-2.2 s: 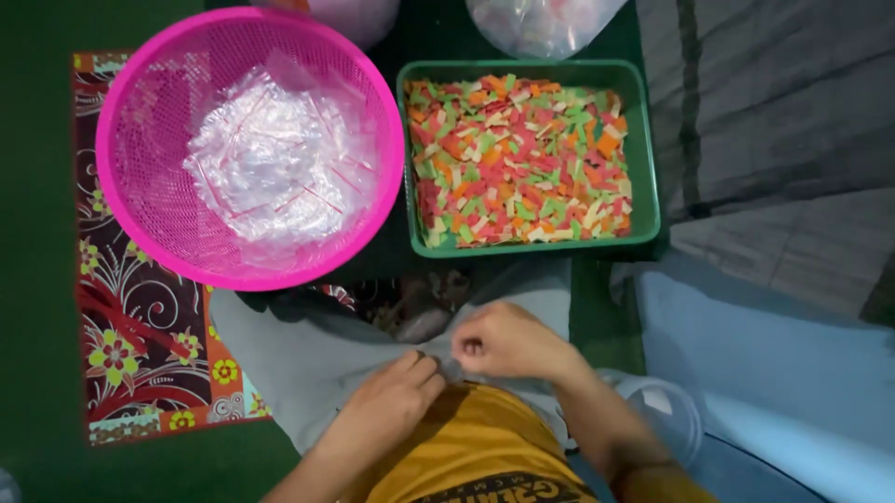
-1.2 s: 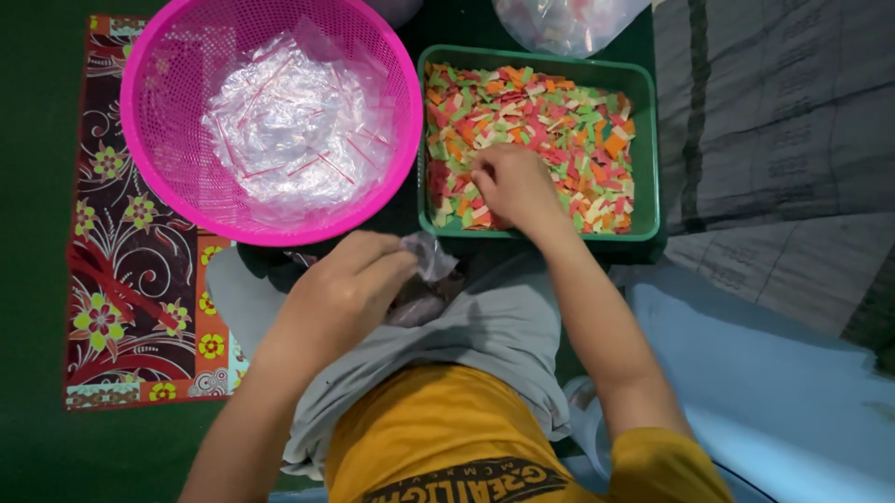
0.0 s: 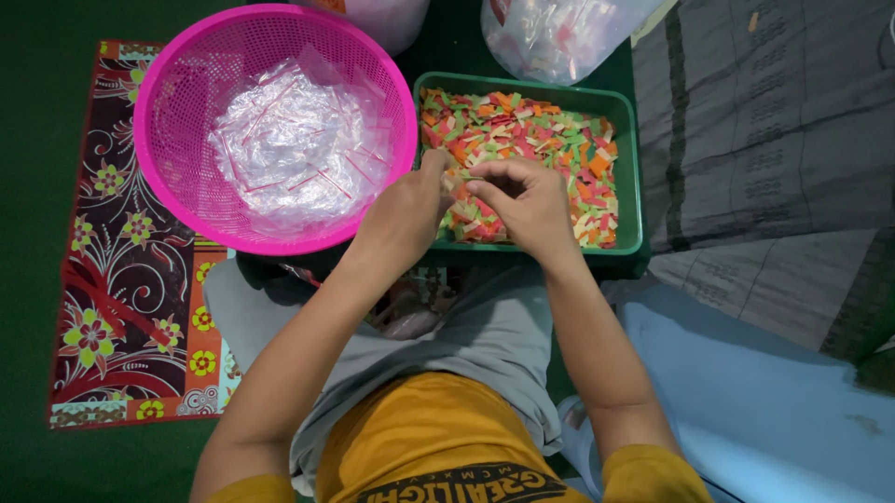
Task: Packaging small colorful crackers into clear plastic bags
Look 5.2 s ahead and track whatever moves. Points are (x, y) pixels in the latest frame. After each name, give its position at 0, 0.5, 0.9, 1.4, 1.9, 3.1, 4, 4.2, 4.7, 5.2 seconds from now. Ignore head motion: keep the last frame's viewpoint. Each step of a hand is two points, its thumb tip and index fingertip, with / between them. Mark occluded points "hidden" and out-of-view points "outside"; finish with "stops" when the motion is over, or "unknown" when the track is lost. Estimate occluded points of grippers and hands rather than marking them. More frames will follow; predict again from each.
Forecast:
small clear zip bag: (459, 193) (456, 194) (462, 200) (452, 257) (527, 215) hidden hidden hidden hidden hidden
small clear zip bag: hidden hidden hidden hidden hidden (388, 240) (411, 280) (421, 279) (404, 294) (417, 324)
left hand: (451, 207)/(444, 172) (449, 203)/(444, 170) (460, 206)/(451, 165) (456, 254)/(448, 251) (335, 161)/(316, 133) (379, 258)/(393, 244) (400, 310)/(397, 289) (410, 313)/(413, 307) (399, 312)/(399, 308) (418, 359)/(424, 342)
right hand: (463, 187)/(471, 171) (462, 185)/(466, 169) (464, 204)/(464, 191) (455, 246)/(459, 240) (541, 203)/(545, 216) (383, 289)/(412, 212) (439, 280)/(455, 288) (410, 312)/(415, 308) (416, 314)/(420, 316) (436, 344)/(455, 338)

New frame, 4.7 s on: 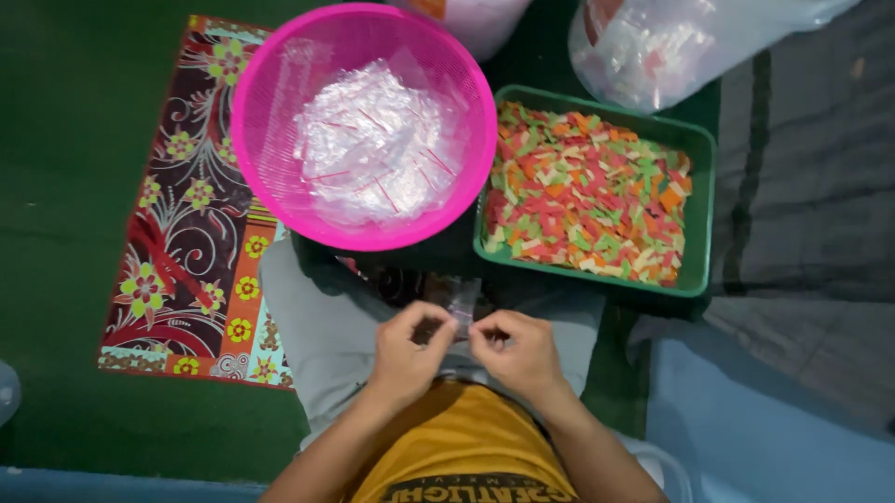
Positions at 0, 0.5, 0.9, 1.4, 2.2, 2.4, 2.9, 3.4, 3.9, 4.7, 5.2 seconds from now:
small clear zip bag: (460, 307) (466, 338) (476, 311) (494, 251) (535, 202) (529, 201) (523, 200) (539, 194) (539, 196) (513, 278) (493, 315)
left hand: (452, 324)/(453, 321) (462, 373)/(470, 357) (463, 343)/(472, 326) (497, 270)/(499, 260) (527, 217)/(527, 193) (518, 212)/(518, 189) (517, 211)/(518, 184) (528, 212)/(530, 182) (525, 212)/(524, 183) (508, 285)/(506, 279) (485, 311)/(486, 311)
right hand: (469, 329)/(473, 332) (482, 362)/(502, 359) (550, 248)/(548, 241) (541, 181)/(543, 177) (542, 203)/(548, 181) (559, 181)/(561, 165) (554, 194)/(551, 186) (548, 181)/(553, 157) (555, 189)/(569, 163) (521, 278)/(525, 255) (492, 310)/(494, 308)

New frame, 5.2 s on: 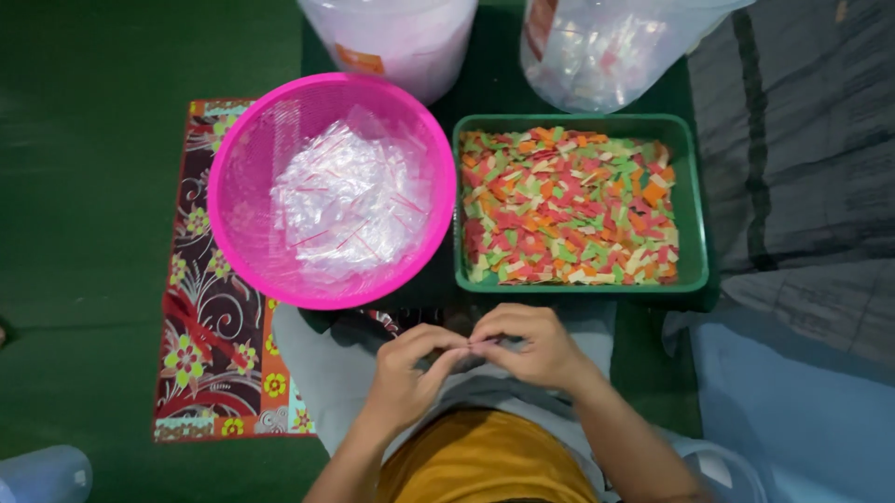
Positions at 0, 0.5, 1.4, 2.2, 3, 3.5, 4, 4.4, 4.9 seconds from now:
small clear zip bag: hidden hidden hidden (341, 222) (442, 374) (456, 343) (445, 348) (455, 345) (459, 352)
left hand: (464, 348)/(466, 347) (465, 361)/(461, 342) (412, 383)/(415, 361) (345, 227)/(328, 219) (444, 391)/(444, 371) (428, 349)/(425, 337) (453, 370)/(450, 371) (444, 373)/(457, 369) (449, 364)/(450, 353)
right hand: (471, 347)/(472, 344) (482, 333)/(477, 341) (519, 321)/(502, 314) (472, 377)/(466, 375) (464, 362)/(460, 364) (491, 335)/(510, 327) (453, 368)/(456, 366) (466, 359)/(468, 356) (512, 256)/(512, 244)

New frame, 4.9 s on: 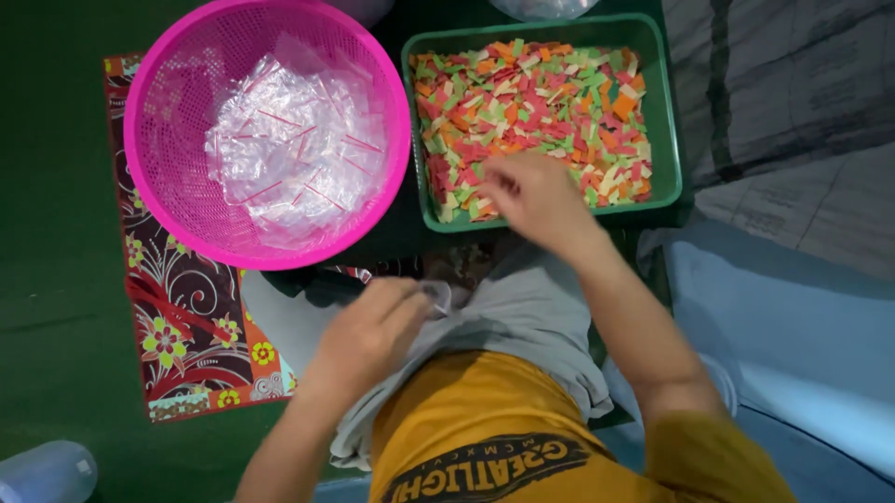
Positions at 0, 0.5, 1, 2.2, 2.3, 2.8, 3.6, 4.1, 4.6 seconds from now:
small clear zip bag: (435, 298) (446, 185) (459, 171) (468, 186) (471, 200) (451, 263) hidden hidden hidden
small clear zip bag: hidden hidden hidden hidden hidden hidden hidden (309, 193) (427, 298)
left hand: (426, 312)/(425, 300) (442, 196)/(437, 192) (445, 165)/(440, 157) (472, 186)/(454, 151) (466, 198)/(458, 156) (445, 255)/(449, 250) (325, 211)/(325, 177) (322, 212)/(295, 207) (429, 316)/(425, 318)
right hand: (480, 191)/(479, 179) (486, 158)/(489, 154) (481, 163)/(483, 154) (477, 191)/(481, 182) (478, 203)/(483, 192) (454, 252)/(459, 249) outside (467, 224)/(472, 218) (429, 302)/(421, 285)

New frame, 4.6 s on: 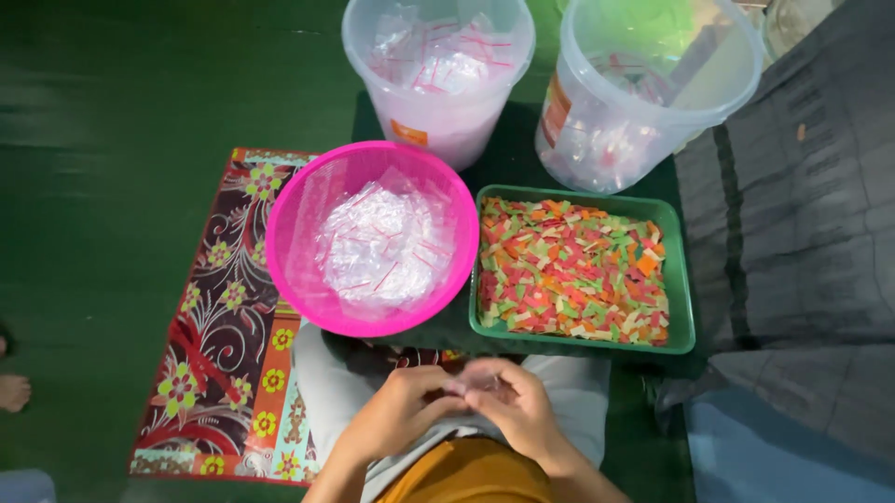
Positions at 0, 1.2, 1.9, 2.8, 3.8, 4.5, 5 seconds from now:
small clear zip bag: (466, 387) (450, 362) (465, 379) (480, 312) (509, 277) (514, 302) (506, 335)
left hand: (466, 402)/(461, 404) (463, 395)/(463, 395) (455, 409)/(462, 404) (476, 321)/(473, 318) (500, 274)/(496, 258) (507, 298)/(504, 296) (504, 328)/(508, 324)
right hand: (466, 392)/(461, 376) (460, 399)/(468, 395) (471, 402)/(480, 404) (518, 275)/(527, 261) (517, 270)/(520, 260) (518, 310)/(522, 291) (515, 326)/(518, 323)

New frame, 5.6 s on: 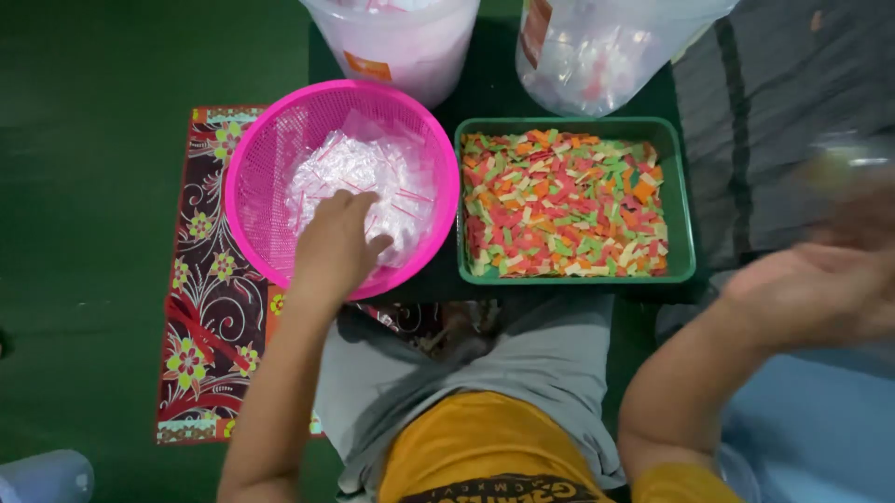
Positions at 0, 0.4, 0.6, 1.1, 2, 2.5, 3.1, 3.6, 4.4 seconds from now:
small clear zip bag: hidden hidden (365, 231) (450, 328) (457, 318) (449, 329) (453, 341) (464, 356) (480, 238)
left hand: (389, 239)/(376, 197) (355, 245)/(357, 238) (350, 235)/(360, 225) (457, 329)/(454, 306) (462, 349)/(455, 350) (456, 349)/(457, 348) (452, 349)/(450, 344) (454, 401)/(456, 395) (476, 246)/(471, 240)
right hand: (886, 249)/(882, 264) (693, 19)/outside (583, 175)/(584, 158) (454, 334)/(455, 322) (455, 347)/(460, 343) (461, 344)/(466, 330) (476, 344)/(471, 342) (487, 369)/(485, 368) (517, 206)/(517, 196)

